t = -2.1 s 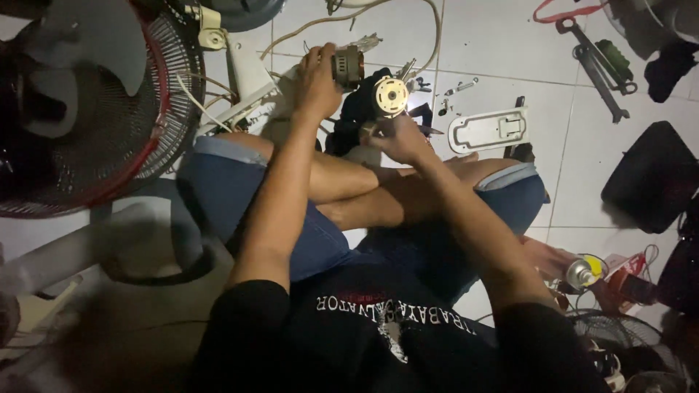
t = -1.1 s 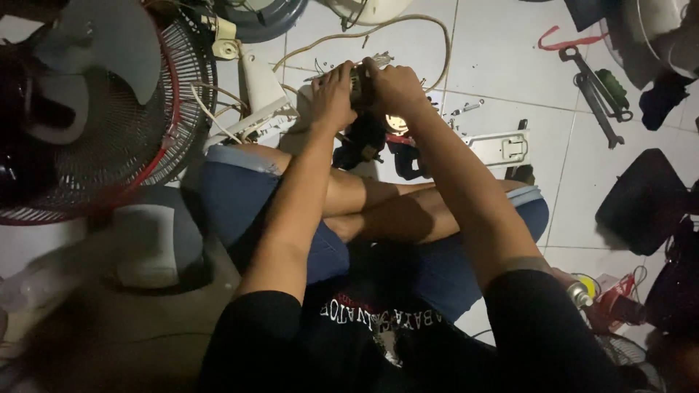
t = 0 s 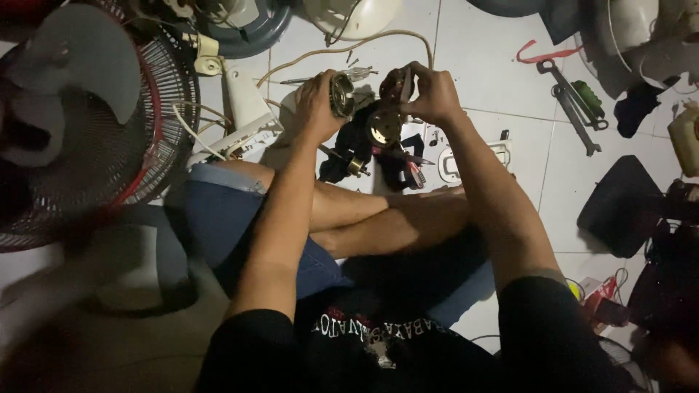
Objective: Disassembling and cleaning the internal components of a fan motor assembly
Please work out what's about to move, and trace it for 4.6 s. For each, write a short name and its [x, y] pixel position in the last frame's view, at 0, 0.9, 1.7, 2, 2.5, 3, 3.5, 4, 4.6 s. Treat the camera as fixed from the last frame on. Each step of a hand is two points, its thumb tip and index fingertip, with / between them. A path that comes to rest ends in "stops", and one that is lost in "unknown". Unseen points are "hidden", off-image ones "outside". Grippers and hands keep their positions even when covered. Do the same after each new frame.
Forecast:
left hand: [346, 116]/[334, 71] [354, 120]/[328, 76] [351, 124]/[328, 77] [351, 124]/[328, 78] [350, 127]/[328, 74] [344, 130]/[319, 84] [348, 136]/[326, 104] [358, 161]/[340, 132] [370, 168]/[361, 144]
right hand: [399, 105]/[403, 77] [394, 105]/[400, 72] [391, 113]/[402, 74] [392, 114]/[401, 81] [404, 114]/[416, 76] [486, 123]/[455, 110] [538, 223]/[477, 191] [550, 266]/[561, 218] [588, 287]/[601, 267]

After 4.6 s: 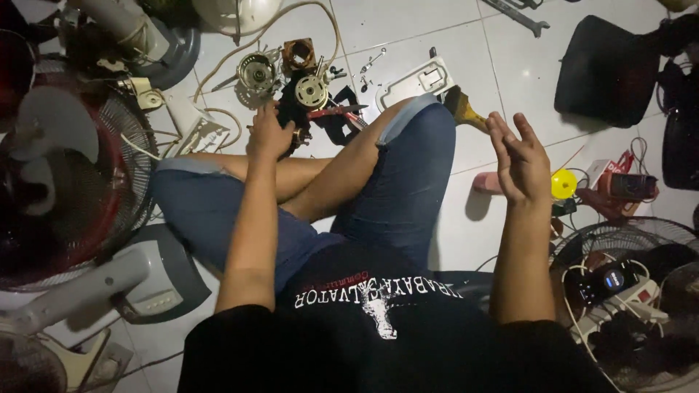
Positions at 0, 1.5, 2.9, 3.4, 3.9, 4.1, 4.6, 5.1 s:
metal rotor with shaft: [298, 135] [298, 135] [286, 129] [296, 131] [285, 133] [287, 122] [360, 25] [363, 32]
left hand: [292, 123]/[276, 106] [275, 118]/[270, 108] [252, 109]/[250, 113] [237, 105]/[237, 105] [239, 109]/[240, 107] [228, 108]/[230, 104] [286, 129]/[277, 115] [286, 139]/[274, 105]
right hand: [509, 139]/[519, 116] [395, 66]/[395, 66] [287, 129]/[296, 121] [317, 132]/[318, 131] [300, 134]/[305, 140] [298, 126]/[302, 133] [362, 35]/[358, 41] [363, 46]/[361, 55]

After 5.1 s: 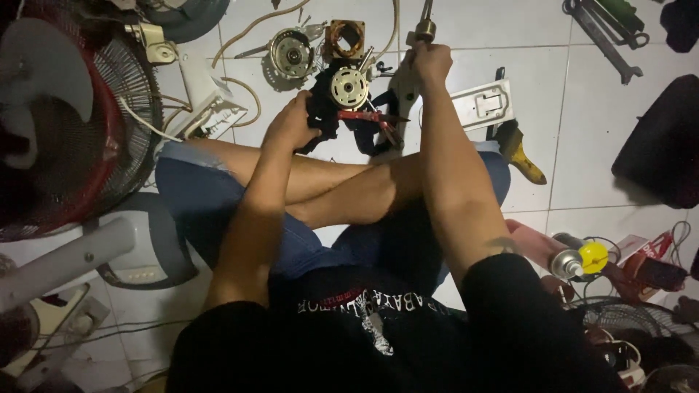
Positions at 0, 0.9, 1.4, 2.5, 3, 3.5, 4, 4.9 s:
metal rotor with shaft: [425, 29] [409, 34] stops
round motor cover with pin: [348, 86] [346, 83] [349, 82] [394, 108] [373, 124] [370, 109] [372, 105] [376, 111]
black cleaning rag: [322, 109] [326, 107] [327, 104] [323, 117] [364, 121] [370, 108] [369, 103] [355, 125]
left hand: [313, 136]/[308, 95] [313, 116]/[312, 105] [314, 116]/[311, 106] [305, 127]/[309, 118] [358, 138]/[355, 124] [363, 126]/[362, 120] [377, 135]/[377, 118] [362, 127]/[352, 116]
right hand: [422, 46]/[415, 55] [346, 104]/[361, 58] [347, 105]/[361, 61] [433, 90]/[382, 107] [405, 100]/[376, 126] [408, 96]/[382, 99] [410, 94]/[378, 99] [407, 96]/[372, 94]

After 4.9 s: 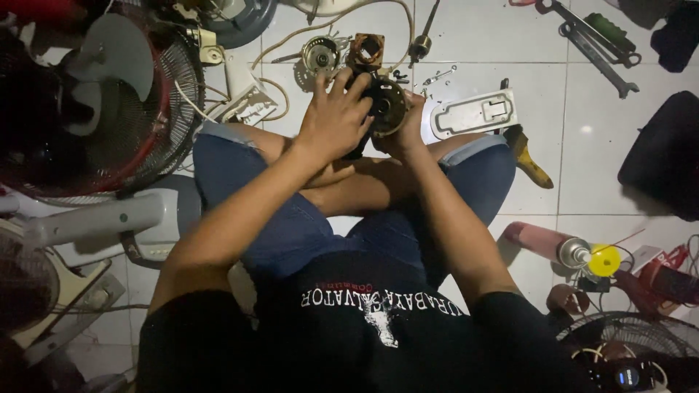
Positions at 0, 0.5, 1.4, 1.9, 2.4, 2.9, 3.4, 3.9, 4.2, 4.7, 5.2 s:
round motor cover with pin: [386, 107] [390, 108] [381, 91] [355, 109] [344, 100] [348, 102] [343, 109] [350, 107] [342, 112] [347, 109] [343, 102]
black cleaning rag: [365, 118] [379, 117] [373, 115] [365, 130] [345, 109] [341, 118] [351, 108] [348, 107] [357, 115] [354, 112] [365, 120]
left hand: [370, 114]/[361, 103] [377, 123]/[372, 121] [369, 120]/[368, 100] [370, 111]/[365, 78] [308, 85]/[343, 78] [326, 87]/[337, 83] [316, 92]/[342, 85] [331, 99]/[338, 90] [319, 97]/[341, 82] [325, 102]/[340, 83] [316, 97]/[339, 76]
right hand: [413, 92]/[382, 90] [417, 93]/[386, 86] [410, 77]/[384, 79] [377, 75]/[368, 83] [350, 124]/[343, 102] [332, 111]/[335, 103] [356, 118]/[349, 91] [343, 120]/[326, 118] [371, 129]/[360, 113] [348, 127]/[361, 107] [379, 114]/[383, 102]

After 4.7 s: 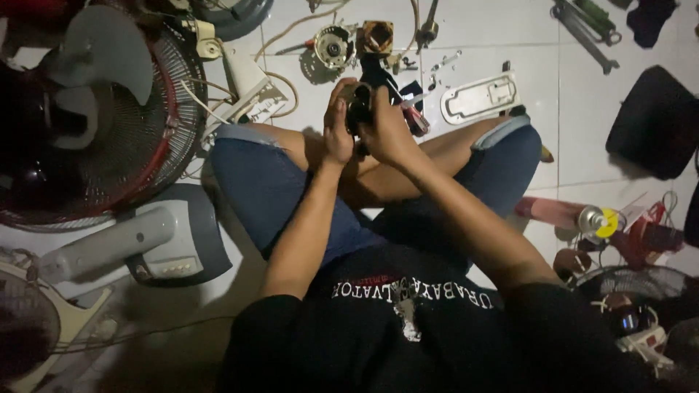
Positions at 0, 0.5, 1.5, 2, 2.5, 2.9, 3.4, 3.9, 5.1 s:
round motor cover with pin: [359, 107] [356, 101] [358, 101] [363, 109] [358, 108] [363, 113] [359, 115] [353, 112] [363, 122]
black cleaning rag: [366, 109] [380, 117] [356, 112] [364, 115] [420, 124] [374, 119] [400, 109] [403, 116] [385, 114]
left hand: [337, 102]/[350, 80] [329, 97]/[350, 73] [337, 104]/[342, 83] [341, 97]/[358, 80] [329, 95]/[355, 78] [341, 95]/[363, 78] [336, 98]/[365, 82] [327, 97]/[350, 77] [340, 104]/[367, 92]
right hand: [360, 125]/[373, 103] [395, 110]/[396, 97] [358, 130]/[350, 104] [366, 122]/[370, 99] [424, 119]/[436, 101] [381, 126]/[381, 107] [422, 102]/[420, 85] [409, 120]/[411, 105] [393, 132]/[380, 130]

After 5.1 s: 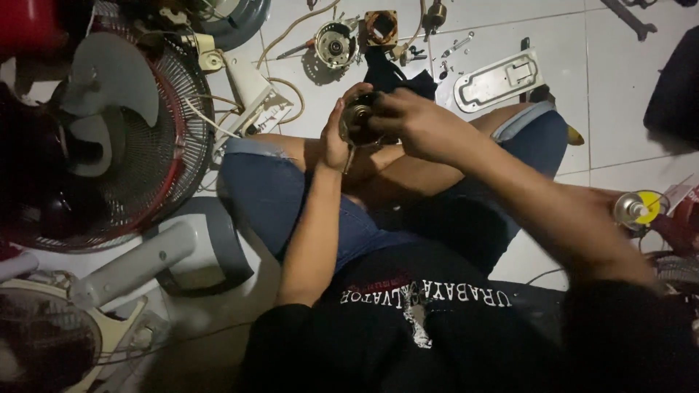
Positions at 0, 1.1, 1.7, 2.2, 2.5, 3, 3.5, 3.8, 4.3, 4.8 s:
round motor cover with pin: [363, 117] [367, 124] [368, 117] [369, 116] [365, 112] [372, 117] [350, 115] [351, 112] [355, 119] [341, 111]
black cleaning rag: [384, 108] [369, 129] [396, 100] [395, 101] [393, 98] [374, 119] [423, 117] [417, 107] [389, 109] [386, 115]
left hand: [337, 100]/[366, 85] [343, 102]/[370, 89] [342, 101]/[365, 85] [343, 98]/[372, 84] [354, 108]/[354, 85] [351, 96]/[376, 88] [326, 101]/[349, 80] [324, 100]/[344, 76] [326, 114]/[351, 93] [344, 132]/[336, 81]
right hand: [394, 126]/[379, 126] [387, 131]/[383, 136] [370, 137]/[358, 133] [393, 123]/[385, 107] [357, 130]/[355, 128] [379, 159]/[398, 138] [467, 122]/[469, 108] [457, 124]/[455, 112] [367, 145]/[362, 136] [420, 91]/[415, 76]

